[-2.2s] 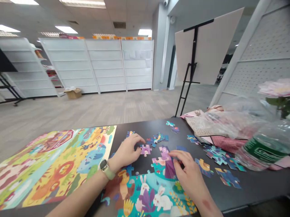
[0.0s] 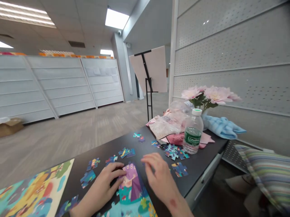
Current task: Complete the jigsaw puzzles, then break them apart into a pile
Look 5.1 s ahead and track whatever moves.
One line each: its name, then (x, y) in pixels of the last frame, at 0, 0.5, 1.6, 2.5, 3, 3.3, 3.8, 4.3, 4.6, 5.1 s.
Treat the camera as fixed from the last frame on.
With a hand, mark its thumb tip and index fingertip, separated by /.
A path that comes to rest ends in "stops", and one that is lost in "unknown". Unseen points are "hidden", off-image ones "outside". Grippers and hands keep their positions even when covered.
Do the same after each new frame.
navy and orange puzzle piece: (179, 168) (179, 168) (179, 168) (179, 168) (179, 168) (179, 168) (179, 168) (180, 171) (169, 154) (148, 150)
left hand: (122, 177)/(127, 173) (124, 180)/(128, 179) (114, 170)/(118, 160) (114, 163)/(113, 164) (115, 171)/(121, 168) (118, 171)/(122, 167) (116, 178)/(123, 166) (115, 176)/(121, 169) (115, 176)/(119, 173) (91, 168)/(93, 156)
right hand: (149, 163)/(142, 162) (167, 155)/(162, 152) (118, 162)/(117, 163) (125, 172)/(120, 172) (152, 148)/(146, 143) (181, 150)/(175, 150) (172, 157)/(171, 150) (179, 174)/(178, 168) (166, 158)/(167, 154) (143, 151)/(144, 148)

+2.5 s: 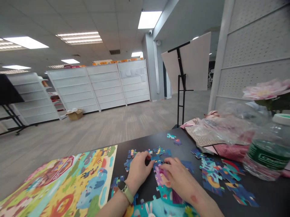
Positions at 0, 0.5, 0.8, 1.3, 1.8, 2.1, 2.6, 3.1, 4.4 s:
navy and orange puzzle piece: (237, 190) (237, 190) (237, 190) (237, 190) (244, 199) (225, 171) (192, 157) (193, 158) (194, 158)
blue multicolored striped puzzle piece: (132, 154) (132, 154) (132, 154) (132, 154) (132, 154) (132, 154) (132, 154) (134, 152) (141, 176)
left hand: (152, 161)/(151, 161) (154, 168)/(160, 167) (157, 169)/(160, 167) (156, 175)/(161, 165) (155, 173)/(160, 169) (156, 173)/(159, 172) (131, 158)/(132, 148) (133, 152)/(134, 148) (156, 152)/(157, 147)
right hand: (165, 173)/(158, 170) (197, 156)/(187, 148) (244, 170)/(230, 167) (226, 175)/(223, 165) (242, 203)/(237, 192) (219, 174)/(220, 169) (185, 157)/(185, 154) (187, 158)/(186, 155) (188, 155)/(185, 152)

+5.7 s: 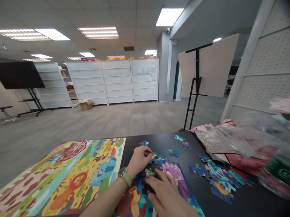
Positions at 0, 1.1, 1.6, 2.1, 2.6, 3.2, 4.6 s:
blue multicolored striped puzzle piece: (149, 172) (149, 175) (151, 177) (149, 169) (148, 167) (149, 167) (149, 171)
left hand: (151, 155)/(152, 154) (147, 180)/(145, 166) (149, 187)/(150, 171) (147, 178)/(148, 163) (145, 173)/(146, 165) (146, 174)/(149, 166) (146, 179)/(148, 168)
right hand: (152, 194)/(145, 180) (208, 163)/(203, 158) (205, 160)/(201, 157) unknown

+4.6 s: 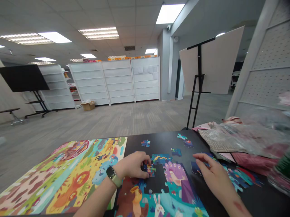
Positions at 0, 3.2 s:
left hand: (148, 178)/(150, 167) (175, 157)/(177, 158)

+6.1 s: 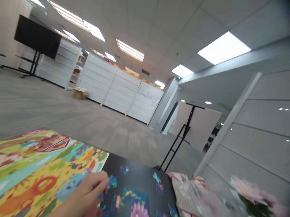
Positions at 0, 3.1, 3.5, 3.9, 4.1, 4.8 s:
blue and magenta puzzle piece: (124, 170) (124, 170) (124, 170) (127, 175) (132, 186) outside
left hand: (109, 179)/(103, 194) (110, 176)/(114, 175) (110, 181)/(114, 184) stops

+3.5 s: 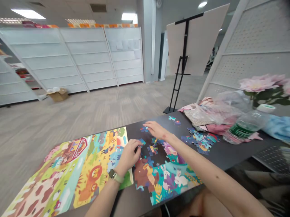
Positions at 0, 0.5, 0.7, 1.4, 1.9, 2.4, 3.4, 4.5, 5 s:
blue and magenta puzzle piece: (145, 130) (150, 132) (158, 137) (174, 152) (174, 153) (167, 161) (154, 157) (156, 159) (154, 158)
left hand: (140, 146)/(144, 147) (139, 146)/(143, 147) (140, 146)/(143, 147) (140, 146)/(143, 147) (141, 147)/(144, 148) (143, 149)/(147, 150) (146, 160)/(150, 155) (146, 166)/(158, 169) (147, 158)/(155, 162)
right hand: (148, 128)/(143, 127) (145, 129)/(146, 127) (158, 139)/(155, 134) (177, 149)/(177, 148) (178, 149)/(176, 149) (168, 158)/(166, 156) (161, 168)/(157, 164) (183, 154)/(179, 152) (183, 155)/(178, 152)

